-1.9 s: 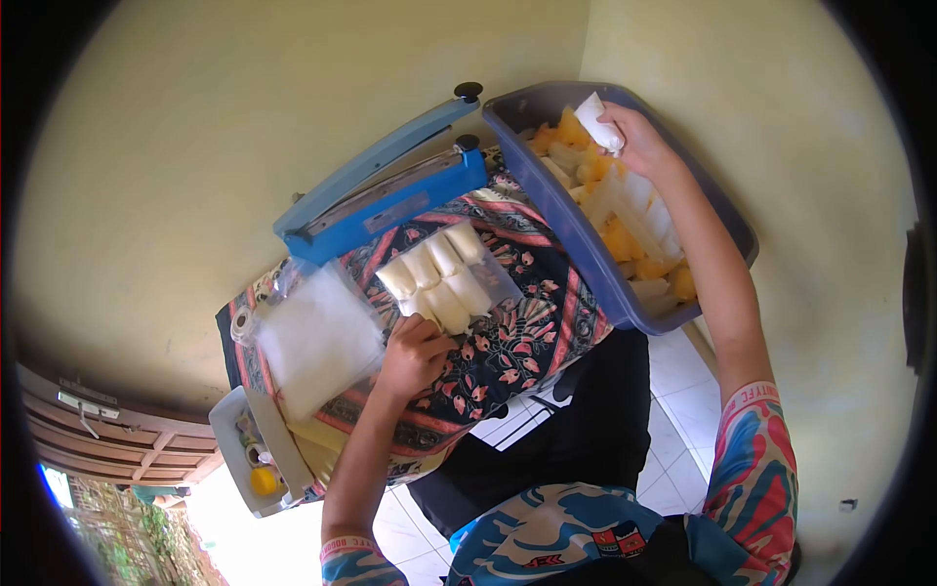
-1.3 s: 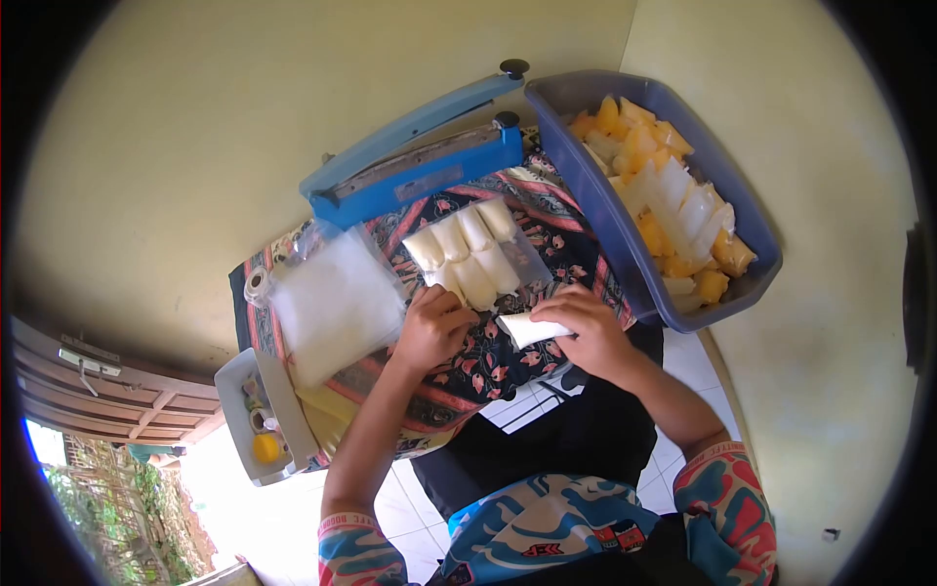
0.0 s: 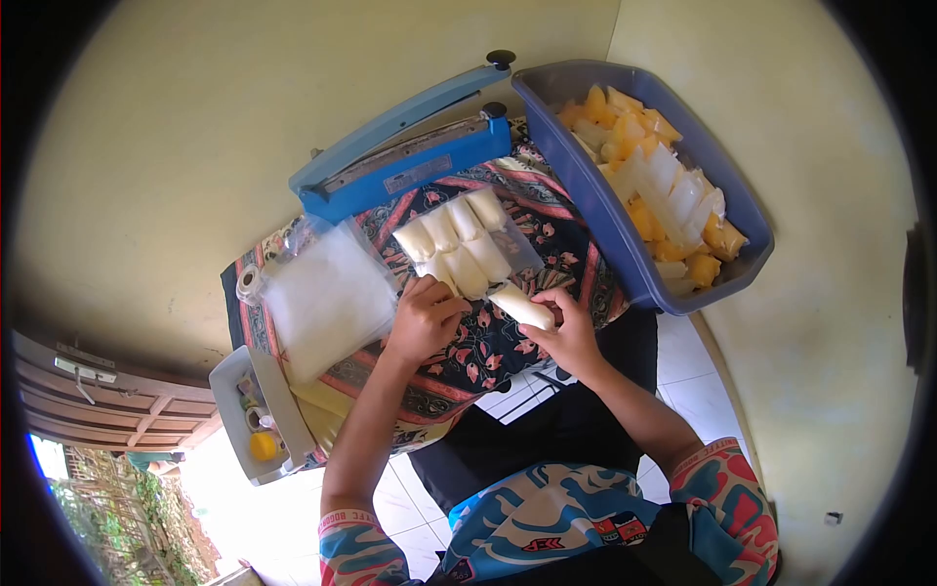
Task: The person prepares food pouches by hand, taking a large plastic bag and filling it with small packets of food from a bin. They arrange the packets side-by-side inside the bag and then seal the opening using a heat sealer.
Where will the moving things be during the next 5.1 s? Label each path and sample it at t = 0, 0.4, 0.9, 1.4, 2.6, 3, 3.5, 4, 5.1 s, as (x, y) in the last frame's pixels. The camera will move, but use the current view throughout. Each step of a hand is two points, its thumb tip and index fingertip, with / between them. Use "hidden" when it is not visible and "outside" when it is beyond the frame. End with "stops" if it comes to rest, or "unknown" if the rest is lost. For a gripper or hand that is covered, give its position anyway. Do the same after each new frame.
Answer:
small white food packet: (523, 308) (522, 292) (523, 259) (523, 262) (514, 248) (511, 246) (508, 241) (512, 245) (517, 255)
left hand: (455, 311)/(465, 310) (455, 311)/(463, 310) (455, 311)/(465, 310) (457, 312)/(467, 310) (461, 313)/(473, 311) (461, 315)/(474, 310) (457, 299)/(466, 282) (456, 304)/(448, 281) (429, 341)/(450, 323)
right hand: (521, 328)/(533, 301) (525, 310)/(538, 290) (527, 277)/(540, 257) (536, 282)/(540, 242) (531, 268)/(543, 266) (526, 268)/(522, 245) (527, 262)/(529, 254) (526, 268)/(534, 248) (557, 284)/(546, 283)

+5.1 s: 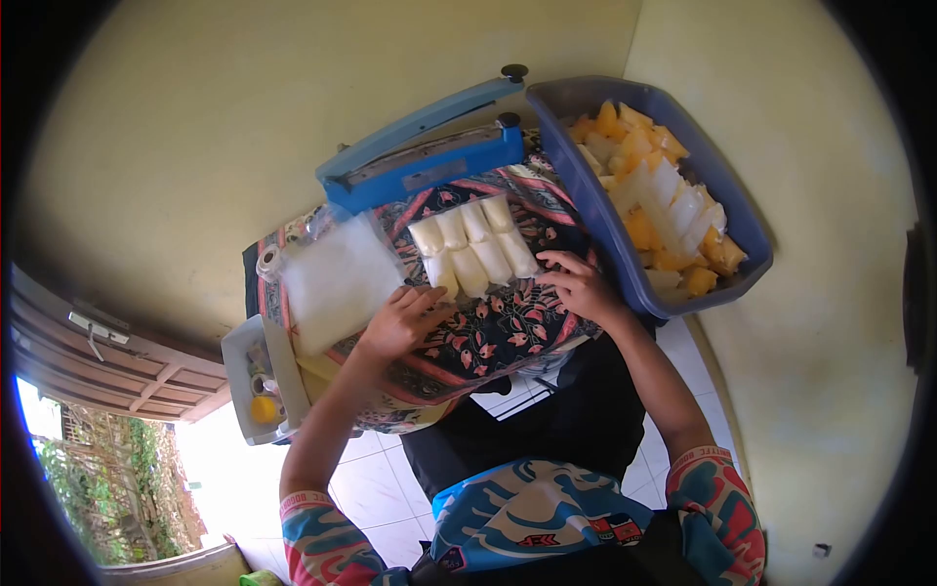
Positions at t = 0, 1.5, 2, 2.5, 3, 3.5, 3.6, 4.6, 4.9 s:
clear plastic bag of white packets: (473, 248) (475, 267) (475, 278) stops
left hand: (429, 325)/(449, 310) (394, 249)/(398, 246) (416, 231)/(418, 233) (450, 222)/(439, 217) (460, 233)/(450, 231) (462, 238)/(450, 239) (462, 235)/(452, 236) (464, 237)/(457, 234) (454, 240)/(449, 234)
right hand: (554, 284)/(543, 281) (542, 225)/(542, 219) (513, 222)/(510, 212) (503, 215)/(505, 212) (494, 225)/(498, 223) (493, 226)/(499, 227) (491, 225)/(496, 226) (481, 226)/(485, 224) (482, 229)/(483, 222)

